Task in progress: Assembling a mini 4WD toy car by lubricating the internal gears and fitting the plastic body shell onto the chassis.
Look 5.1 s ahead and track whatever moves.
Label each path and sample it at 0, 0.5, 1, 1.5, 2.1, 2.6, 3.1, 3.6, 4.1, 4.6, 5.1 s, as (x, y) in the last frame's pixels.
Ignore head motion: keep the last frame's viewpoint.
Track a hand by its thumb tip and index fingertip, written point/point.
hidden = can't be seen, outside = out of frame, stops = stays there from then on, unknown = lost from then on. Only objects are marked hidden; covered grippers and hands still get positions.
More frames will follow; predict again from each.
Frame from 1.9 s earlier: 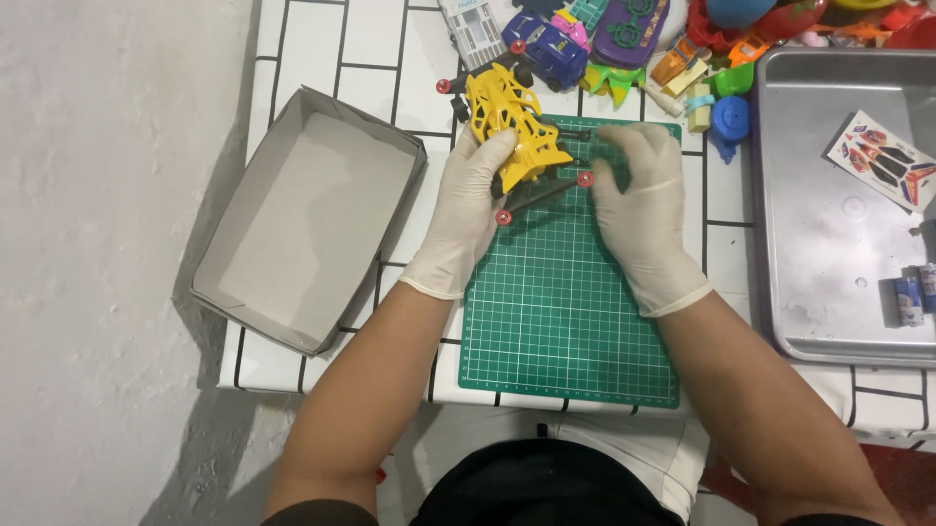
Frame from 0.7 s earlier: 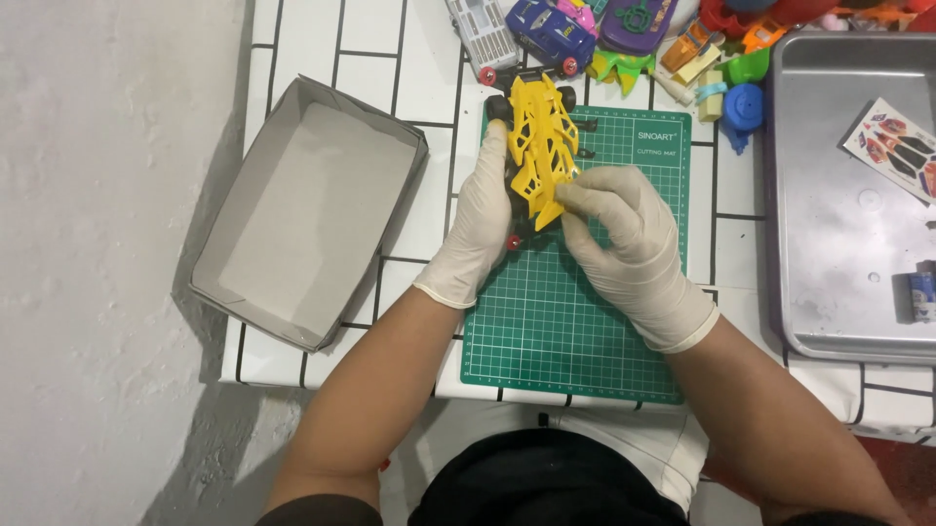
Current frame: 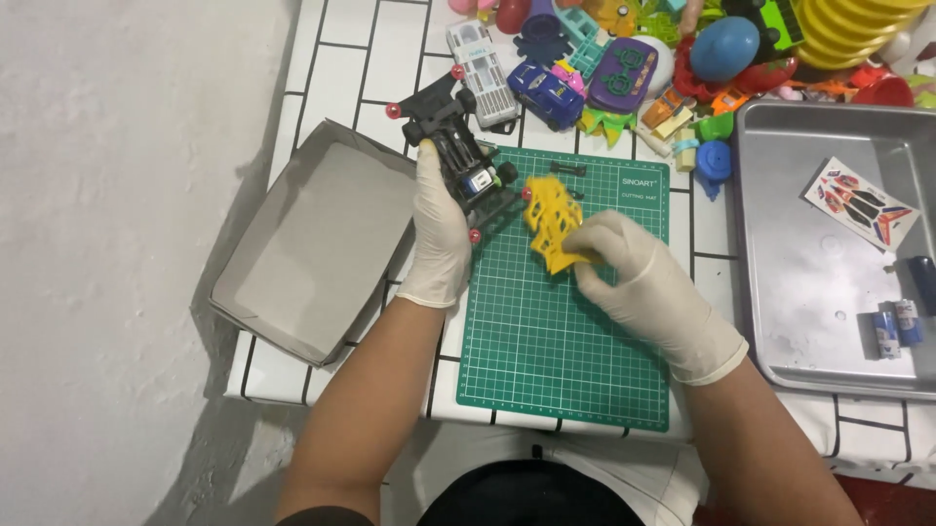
black toy car chassis with red rollers: (459, 155) (515, 169) (529, 179) (555, 197) (556, 197) (560, 200) (557, 200) (555, 198) (553, 201) (555, 210) (554, 209)
yellow plastic car body shell: (554, 224) (557, 264) stops
long black plastic retaining clip: (567, 169) (564, 166) (602, 147) (567, 187) (562, 180) (567, 183) (565, 185) (562, 183) (556, 186) (549, 198) (549, 198)
left hand: (428, 139)/(474, 135) (498, 155)/(533, 158) (512, 159)/(548, 167) (540, 174)/(571, 173) (545, 178)/(573, 175) (566, 189)/(579, 177) (563, 195)/(575, 181) (570, 196)/(574, 178) (559, 209)/(566, 188) (553, 227)/(578, 199) (556, 226)/(577, 194)
right hand: (584, 269)/(565, 250) (601, 190)/(581, 168) (616, 154)/(604, 149) (585, 188)/(580, 183) (569, 196)/(574, 178) (578, 194)/(583, 175) (577, 201)/(583, 183) (562, 206)/(577, 186) (576, 202)/(594, 186) (567, 205)/(557, 195) (566, 206)/(561, 195)

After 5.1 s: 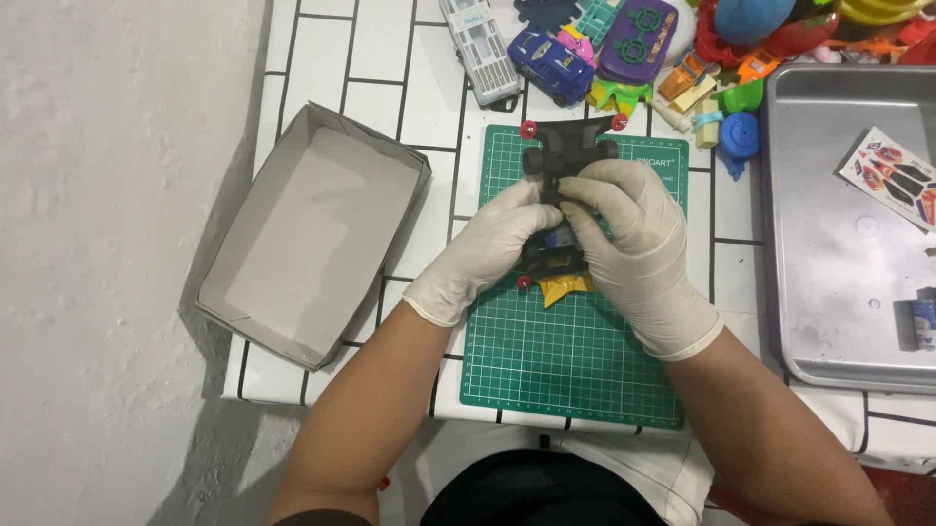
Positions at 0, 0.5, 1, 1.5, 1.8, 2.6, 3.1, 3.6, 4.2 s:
black toy car chassis with red rollers: (559, 200) (493, 150) (485, 151) (474, 142) (498, 149) (523, 173) (524, 179) stops
yellow plastic car body shell: (562, 285) (562, 285) (542, 257) (576, 175) (564, 162) (525, 172) stops
long black plastic retaining clip: (553, 191) (499, 149) (492, 146) (477, 139) (498, 145) hidden hidden hidden hidden
left hand: (561, 218)/(585, 182) (502, 150)/(512, 122) (488, 139)/(516, 129) (453, 133)/(473, 112) (480, 140)/(505, 108) (525, 162)/(550, 169) (523, 162)/(545, 145) (520, 150)/(542, 152) (547, 164)/(546, 145)
right hand: (573, 196)/(567, 185) (609, 198)/(585, 189) (553, 304)/(530, 230) (602, 209)/(591, 163) (594, 216)/(589, 171) (545, 232)/(541, 208) (543, 228)/(556, 189) (552, 219)/(556, 184) (552, 214)/(556, 181)

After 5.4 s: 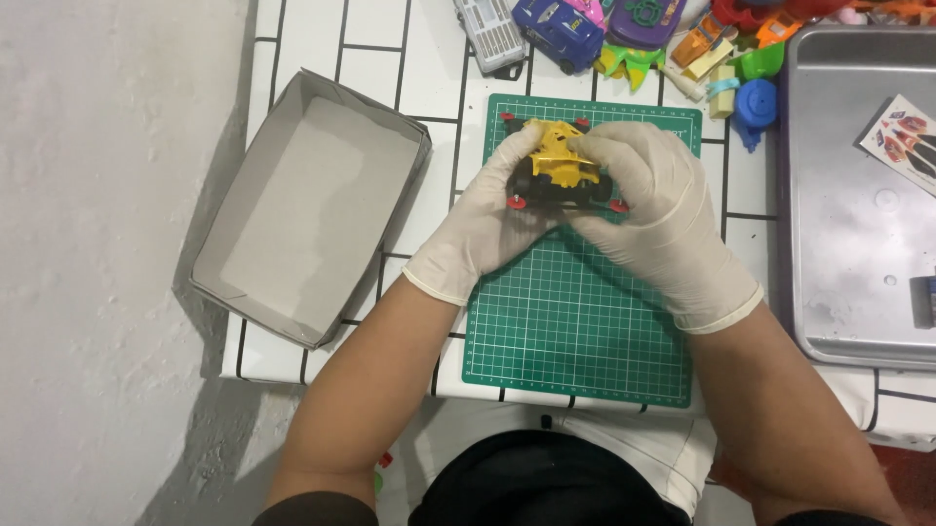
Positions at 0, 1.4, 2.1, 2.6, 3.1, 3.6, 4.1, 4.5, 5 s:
black toy car chassis with red rollers: (560, 178) (543, 137) (547, 138) (546, 139) (512, 117) (508, 121) (502, 115) (506, 119) (506, 122)
yellow plastic car body shell: (560, 155) (546, 128) (550, 129) (549, 127) (512, 108) (508, 113) (500, 105) (504, 110) (506, 114)
small black body lock catch: hidden hidden hidden hidden (587, 142) (567, 159) (546, 177) stops
left hand: (540, 123)/(565, 138) (552, 147)/(550, 106) (563, 154)/(555, 110) (564, 155)/(556, 111) (525, 125)/(519, 89) (520, 108)/(517, 90) (513, 99)/(511, 81) (523, 103)/(516, 87) (525, 107)/(517, 95)
right hand: (560, 198)/(578, 146) (575, 200)/(585, 121) (572, 196)/(585, 120) (573, 198)/(584, 123) (619, 148)/(610, 122) (595, 154)/(586, 146) (556, 190)/(548, 174) (557, 184)/(548, 179) (558, 177)/(551, 177)

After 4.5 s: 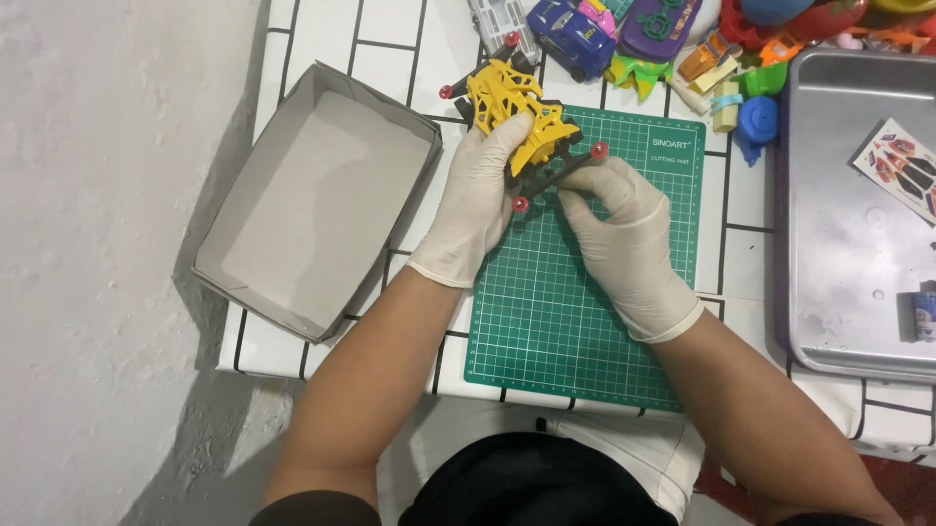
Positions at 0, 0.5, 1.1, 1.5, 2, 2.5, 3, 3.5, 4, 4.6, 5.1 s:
black toy car chassis with red rollers: (519, 123) (519, 125) (515, 126) (516, 128) (521, 138) (522, 144) (524, 142) (530, 140) (531, 142) (527, 136) (525, 131)
yellow plastic car body shell: (518, 114) (519, 118) (515, 117) (516, 118) (521, 125) (523, 130) (525, 128) (532, 130) (532, 129) (527, 124) (527, 124)
left hand: (538, 107)/(529, 92) (539, 111)/(530, 99) (538, 112)/(526, 102) (535, 112)/(523, 105) (539, 115)/(528, 110) (542, 118)/(533, 116) (545, 116)/(536, 113) (549, 119)/(543, 117) (551, 120)/(546, 115) (559, 118)/(540, 101) (561, 125)/(534, 104)
right hand: (566, 189)/(558, 183) (569, 182)/(562, 181) (567, 184)/(562, 154) (564, 184)/(555, 162) (576, 171)/(554, 164) (564, 170)/(548, 174) (555, 168)/(554, 171) (560, 172)/(562, 177) (552, 174)/(567, 177) (554, 185)/(583, 169) (552, 178)/(581, 177)

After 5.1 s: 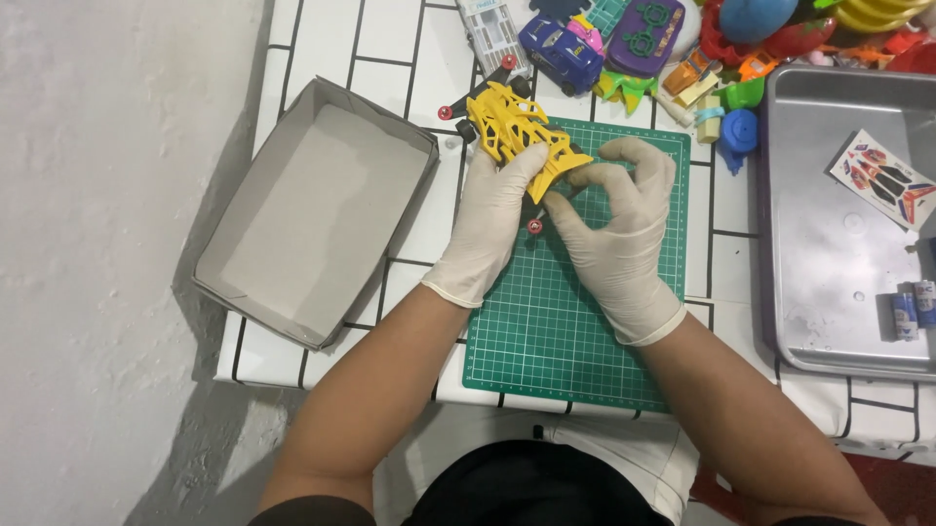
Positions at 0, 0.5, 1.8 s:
black toy car chassis with red rollers: (522, 143) (534, 142) (615, 283)
yellow plastic car body shell: (524, 136) (536, 134) (616, 274)
left hand: (556, 137)/(530, 117) (572, 155)/(546, 117) (485, 301)/(448, 253)
right hand: (549, 188)/(576, 186) (638, 186)/(650, 164) (603, 348)/(653, 272)

